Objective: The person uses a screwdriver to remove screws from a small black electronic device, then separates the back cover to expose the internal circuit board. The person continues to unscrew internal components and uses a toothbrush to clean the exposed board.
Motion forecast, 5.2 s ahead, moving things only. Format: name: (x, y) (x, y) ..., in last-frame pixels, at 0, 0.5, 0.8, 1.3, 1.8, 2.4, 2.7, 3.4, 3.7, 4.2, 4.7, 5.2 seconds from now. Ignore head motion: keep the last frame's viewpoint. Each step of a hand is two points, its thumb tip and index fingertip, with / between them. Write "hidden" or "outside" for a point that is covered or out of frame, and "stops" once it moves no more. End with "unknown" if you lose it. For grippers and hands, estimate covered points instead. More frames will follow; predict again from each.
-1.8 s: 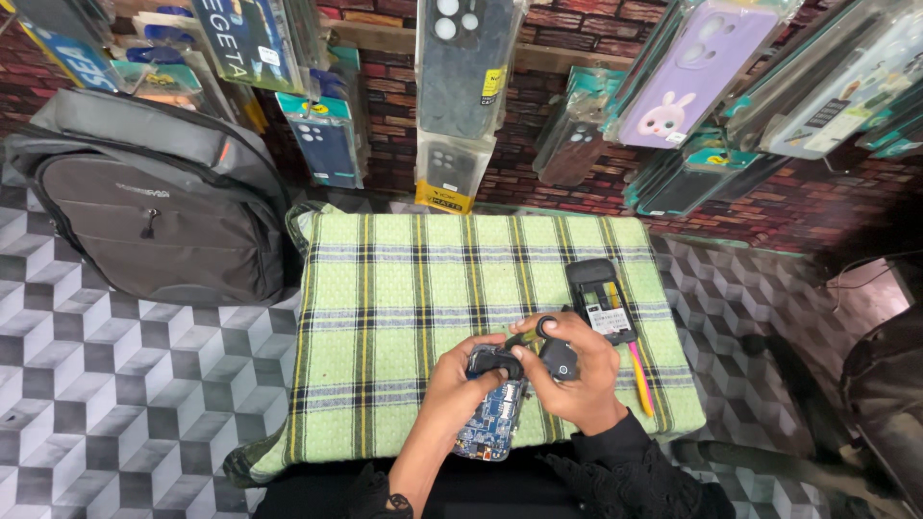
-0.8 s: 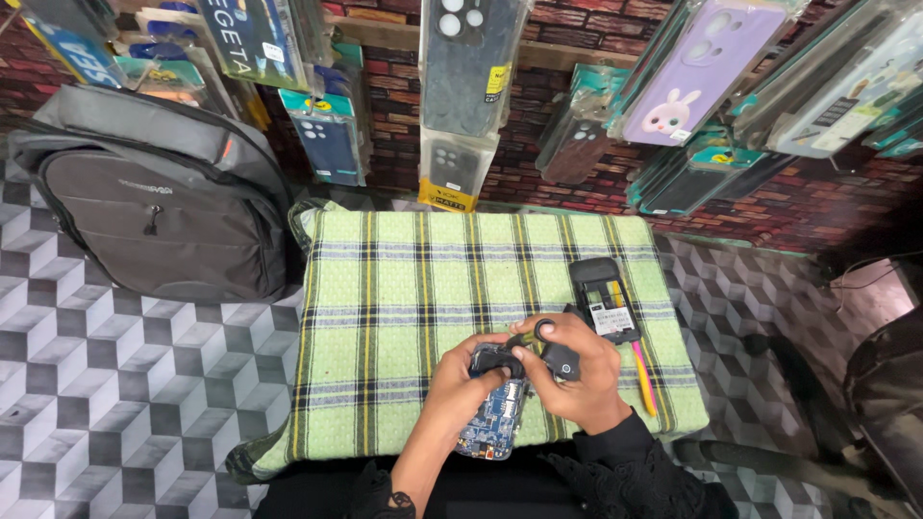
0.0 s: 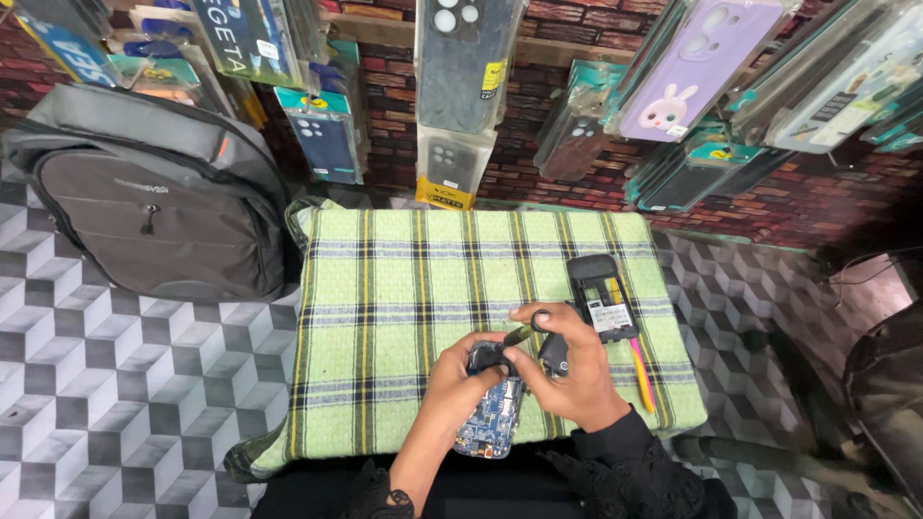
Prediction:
small black-capped screwdriver: (525, 330) (526, 332) (527, 332) (531, 318) (531, 323) (536, 319) (564, 300) (517, 329) (521, 332) (529, 338) (563, 299) (560, 311)
blue phone circuit board: (490, 402) (491, 403) (491, 403) (492, 404) (493, 403) (491, 400) (490, 398) (488, 392) (487, 391) (493, 389) (543, 368) (549, 380)
phone front housing with white panel: (486, 407) (486, 407) (486, 407) (487, 407) (488, 406) (485, 404) (484, 402) (482, 396) (482, 396) (464, 400) stops
left hand: (504, 371)/(508, 340) (505, 373)/(508, 341) (506, 374)/(509, 343) (507, 377)/(501, 319) (511, 377)/(511, 331) (506, 371)/(507, 333) (504, 370)/(499, 323) (481, 331)/(495, 327) (463, 328)/(492, 336) stops
right hand: (515, 348)/(539, 318) (519, 345)/(536, 316) (520, 343)/(542, 322) (525, 327)/(548, 306) (524, 329)/(547, 310) (527, 326)/(555, 309) (557, 311)/(567, 287) (497, 368)/(496, 316) (493, 374)/(488, 329) (506, 360)/(504, 323) (550, 334)/(538, 284) (554, 343)/(533, 300)

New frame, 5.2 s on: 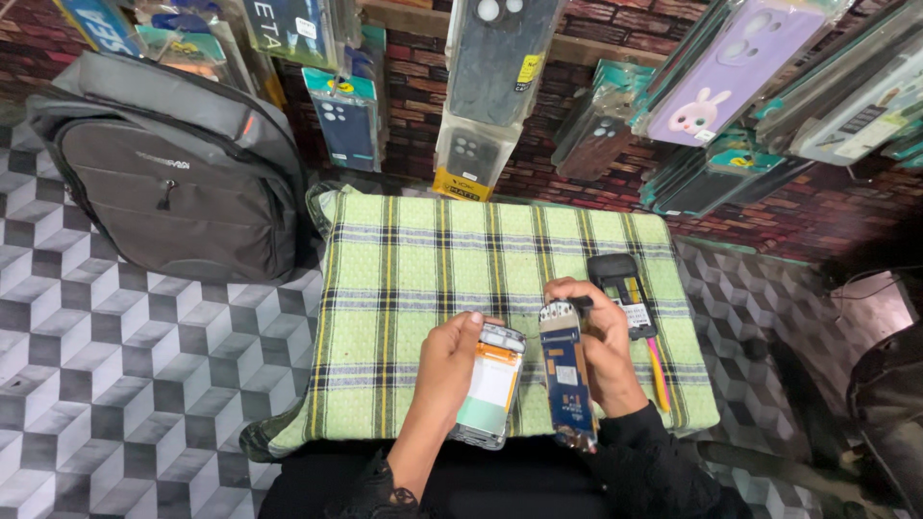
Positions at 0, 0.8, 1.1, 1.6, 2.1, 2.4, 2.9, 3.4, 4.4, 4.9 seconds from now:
small black-capped screwdriver: (581, 307) (606, 307) (616, 308) (552, 325) (669, 298) (653, 326) (653, 325) (549, 420) (583, 387) (597, 376)
blue phone circuit board: (567, 375) (621, 378) (594, 379) (499, 355) (470, 327) (480, 322) (486, 321) (451, 307) (423, 305) (432, 311)
phone front housing with white panel: (490, 383) (463, 371) (433, 368) (439, 390) stops
yellow and pink toothbrush: (656, 365) (656, 365) (656, 365) (656, 365) (652, 376) (650, 380) (641, 291) (495, 374) (520, 352) (526, 349)
left hand: (478, 314)/(504, 327) (447, 313)/(467, 316) (412, 301)/(407, 278) (493, 308)/(538, 325) (438, 290)/(478, 258) (442, 280)/(486, 244) (437, 283)/(498, 251) (389, 281)/(445, 240) (361, 283)/(417, 235) (373, 282)/(436, 238)
right hand: (573, 338)/(553, 294) (657, 360)/(606, 304) (610, 340)/(587, 293) (519, 334)/(523, 293) (655, 328)/(671, 285) (632, 345)/(651, 329) (620, 326)/(638, 305) (515, 398)/(514, 363) (531, 394)/(528, 370) (546, 393)/(537, 368)

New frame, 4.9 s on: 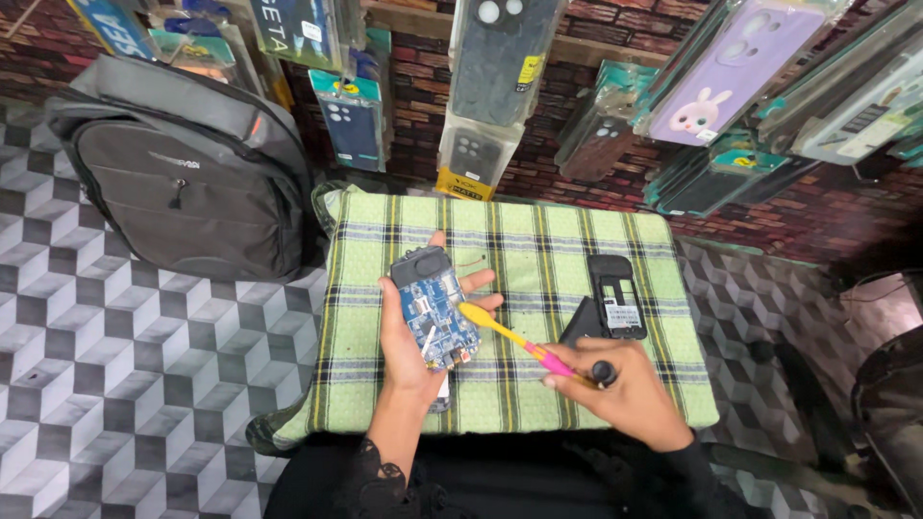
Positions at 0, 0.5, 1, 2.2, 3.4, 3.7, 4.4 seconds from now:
small black-capped screwdriver: (598, 373) (585, 371) (571, 382) (573, 385) (561, 396) (641, 320) (564, 351)
blue phone circuit board: (434, 307) (451, 318) (436, 310) (398, 305) (409, 301) (406, 299) (488, 339)
yellow and pink toothbrush: (525, 345) (517, 332) (500, 362) (491, 357) (470, 372) (603, 276) (601, 312)
left hand: (376, 278)/(439, 236) (399, 280)/(466, 250) (380, 278)/(448, 240) (332, 289)/(387, 237) (344, 284)/(401, 233) (347, 277)/(401, 232) (476, 299)/(498, 307)
right hand: (547, 390)/(538, 365) (529, 379)/(523, 343) (528, 394)/(523, 375) (525, 389)/(514, 355) (522, 405)/(508, 375) (610, 313)/(630, 293) (531, 343)/(528, 334)

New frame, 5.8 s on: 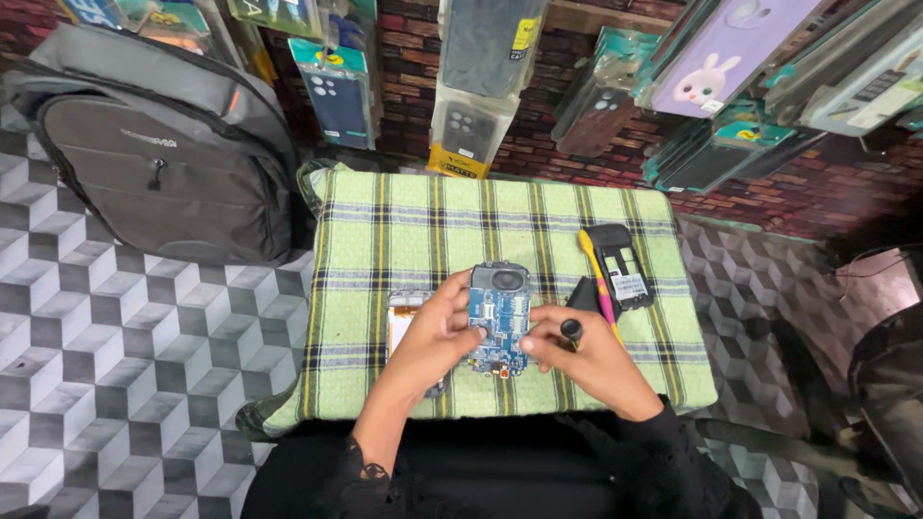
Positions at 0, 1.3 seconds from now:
small black-capped screwdriver: (570, 333) (588, 325)
blue phone circuit board: (499, 319) (517, 297)
left hand: (484, 334)/(487, 275) (492, 304)/(490, 296)
right hand: (525, 344)/(521, 326) (534, 328)/(537, 314)

